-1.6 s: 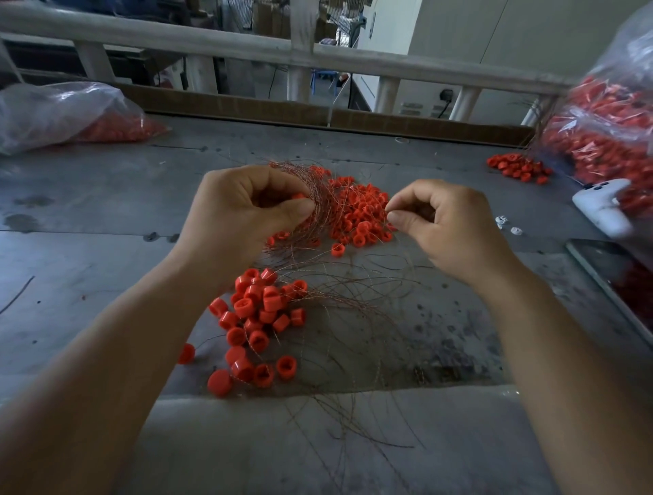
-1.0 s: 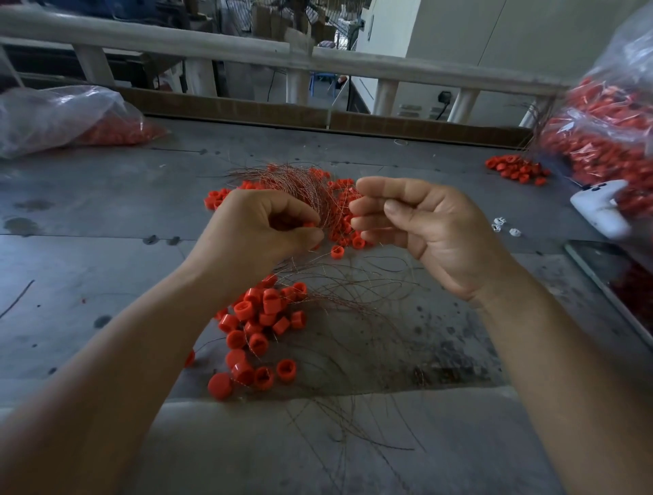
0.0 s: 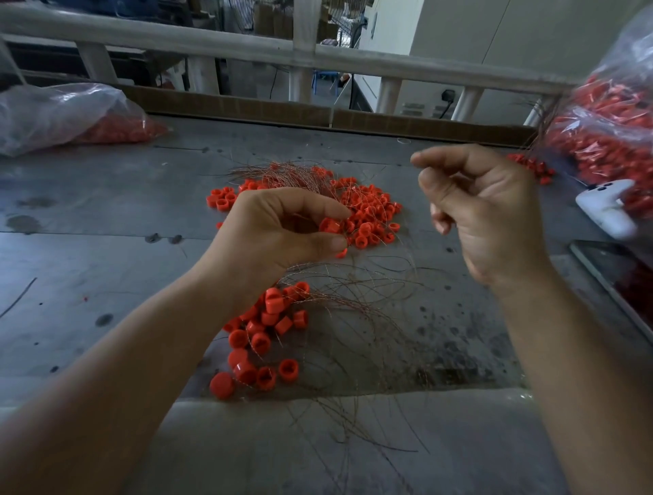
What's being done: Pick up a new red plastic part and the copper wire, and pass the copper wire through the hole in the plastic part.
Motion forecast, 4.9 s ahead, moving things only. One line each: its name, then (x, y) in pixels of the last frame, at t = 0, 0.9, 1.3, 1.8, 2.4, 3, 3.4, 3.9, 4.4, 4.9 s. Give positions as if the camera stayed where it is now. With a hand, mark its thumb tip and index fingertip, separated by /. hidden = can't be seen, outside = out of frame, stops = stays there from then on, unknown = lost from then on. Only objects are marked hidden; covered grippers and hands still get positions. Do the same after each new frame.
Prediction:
red plastic cap: (330, 227) (334, 232) (339, 227) (347, 216) (347, 218) (355, 224) (336, 201) (337, 203) (339, 214) (340, 220)
thin copper wire: (393, 199) (353, 222) (351, 227) (363, 220) (364, 220) (368, 233) (342, 245) (333, 261) (337, 270) (338, 271)
small red plastic insert: hidden hidden hidden hidden hidden hidden hidden hidden (394, 202) (368, 212)
left hand: (348, 251)/(358, 220) (356, 255)/(353, 221) (351, 253)/(354, 214) (336, 238)/(361, 206) (335, 236)/(363, 205) (348, 238)/(371, 220) (326, 220)/(354, 199) (328, 222)/(354, 200) (332, 231)/(352, 209) (332, 235)/(357, 212)
right hand: (415, 168)/(412, 156) (347, 222)/(354, 219) (345, 230)/(350, 231) (357, 220)/(364, 222) (360, 221)/(361, 221) (352, 242)/(366, 222) (392, 219)/(384, 215) (371, 243)/(372, 241) (394, 208)/(396, 203) (368, 222)/(361, 203)

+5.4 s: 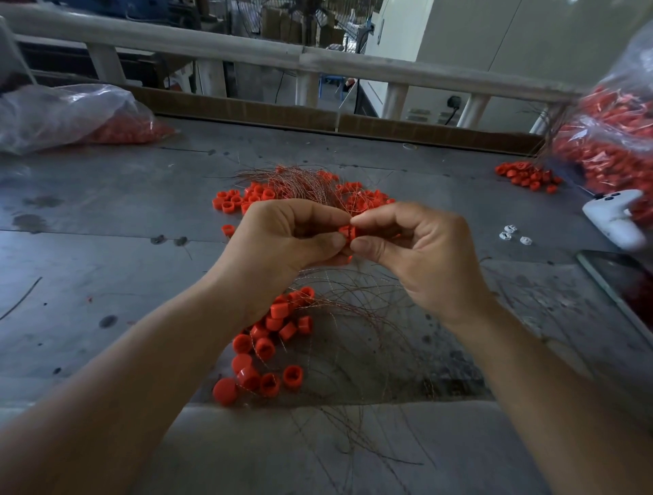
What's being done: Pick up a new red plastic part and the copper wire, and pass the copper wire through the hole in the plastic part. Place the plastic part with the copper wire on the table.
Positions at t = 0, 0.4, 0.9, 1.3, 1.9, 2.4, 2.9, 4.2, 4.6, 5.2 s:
red plastic cap: (345, 234) (343, 231) (344, 231) (343, 234) (346, 237) (348, 236) (355, 259) hidden hidden hidden
thin copper wire: (344, 281) (344, 280) (344, 280) (344, 282) (348, 286) (350, 287) (358, 324) (339, 332) (338, 323) (342, 282)
left hand: (346, 248)/(360, 225) (342, 245)/(356, 220) (343, 242)/(356, 219) (343, 246)/(353, 222) (346, 247)/(360, 228) (344, 247)/(357, 230) (347, 268)/(367, 238) (346, 225)/(360, 172) (331, 227)/(359, 173) (318, 234)/(353, 182)
right hand: (345, 244)/(347, 214) (345, 243)/(345, 198) (348, 235)/(349, 204) (347, 241)/(346, 209) (346, 243)/(346, 215) (345, 242)/(345, 218) (340, 268)/(322, 234) (369, 207)/(324, 225) (359, 242)/(345, 236) (354, 248)/(374, 257)

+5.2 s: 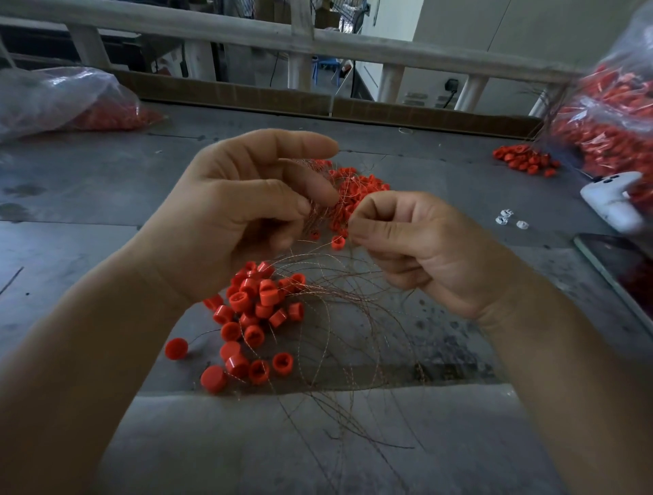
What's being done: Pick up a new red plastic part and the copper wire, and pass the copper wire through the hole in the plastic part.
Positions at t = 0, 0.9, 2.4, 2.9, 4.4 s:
red plastic cap: hidden hidden hidden (230, 188) (286, 196)
left hand: (303, 216)/(339, 160) (259, 257)/(283, 231) (218, 209)/(239, 196) (223, 189)/(234, 180) (292, 200)/(298, 173)
right hand: (341, 230)/(363, 239) (351, 242)/(367, 257) (365, 200)/(376, 217) (364, 203)/(376, 219) (402, 247)/(399, 245)

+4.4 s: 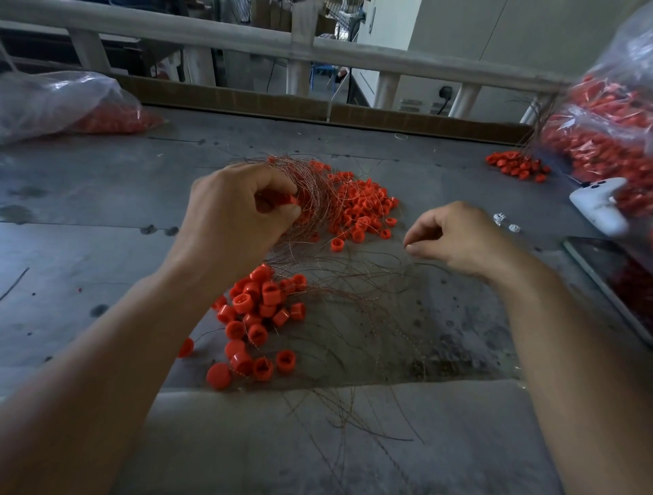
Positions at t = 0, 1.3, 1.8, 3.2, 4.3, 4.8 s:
red plastic cap: (293, 201) (325, 221) (335, 219) (336, 221) (347, 218) (349, 216)
thin copper wire: (406, 250) (405, 185) (353, 216) (357, 225) (358, 220) (359, 219)
left hand: (298, 205)/(304, 179) (338, 238)/(344, 209) (347, 241)/(349, 208) (349, 239)/(360, 206) (352, 243)/(364, 204) (338, 231)/(363, 204)
right hand: (403, 251)/(400, 249) (473, 127)/(479, 107) (356, 214)/(357, 209) (359, 213)/(364, 216) (355, 220)/(359, 222) (357, 217)/(359, 220)

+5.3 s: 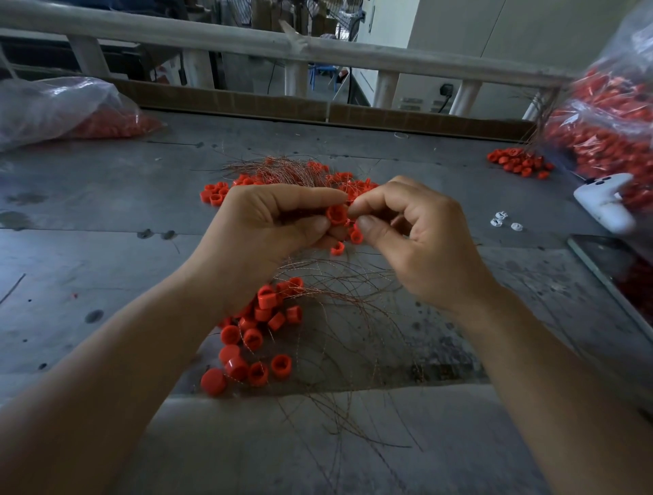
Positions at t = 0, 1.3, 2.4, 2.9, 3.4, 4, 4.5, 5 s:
thin copper wire: (350, 216) (352, 212) (350, 218) (351, 220) (350, 225) (356, 224) (355, 227) (363, 224)
left hand: (327, 229)/(349, 199) (324, 232)/(345, 202) (328, 236)/(351, 204) (327, 237)/(352, 200) (328, 234)/(355, 204) (326, 237)/(349, 208) (333, 234)/(359, 212) (334, 227)/(359, 206)
right hand: (351, 219)/(339, 212) (346, 219)/(364, 196) (342, 224)/(342, 214) (341, 228)/(344, 220) (339, 231)/(341, 226) (352, 226)/(366, 214) (347, 231)/(368, 218) (350, 225)/(371, 216)

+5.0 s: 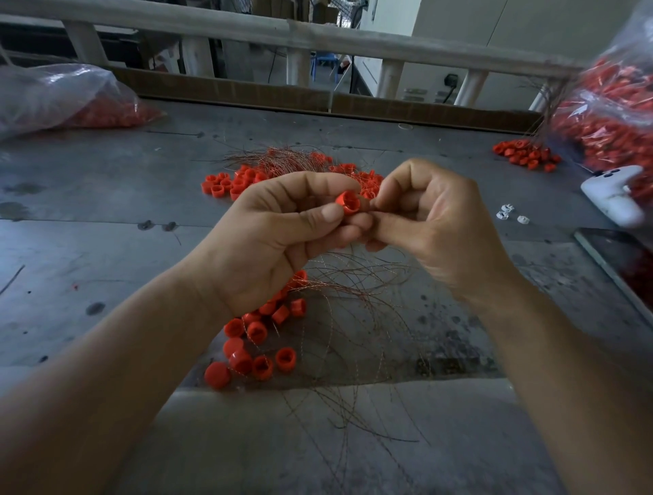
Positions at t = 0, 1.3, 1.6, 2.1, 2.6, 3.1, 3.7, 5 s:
red plastic cap: (348, 202) (337, 205) (337, 214) (339, 217) (337, 218) (336, 214) (335, 217) (339, 227)
thin copper wire: (367, 214) (345, 260) (346, 265) (344, 265) (342, 266) (340, 262) (340, 265) (343, 274)
small red plastic insert: hidden (417, 181) (386, 188) (368, 201) (365, 202) (353, 204) (342, 217) (343, 226)
left hand: (338, 217)/(364, 195) (328, 220)/(354, 203) (331, 227)/(355, 211) (333, 229)/(351, 209) (332, 230)/(349, 210) (332, 225)/(354, 203) (334, 229)/(347, 210) (338, 237)/(357, 222)
right hand: (354, 216)/(376, 206) (412, 180)/(418, 167) (385, 185)/(379, 175) (372, 204)/(361, 196) (364, 204)/(357, 199) (348, 213)/(341, 193) (333, 228)/(332, 198) (335, 236)/(335, 206)

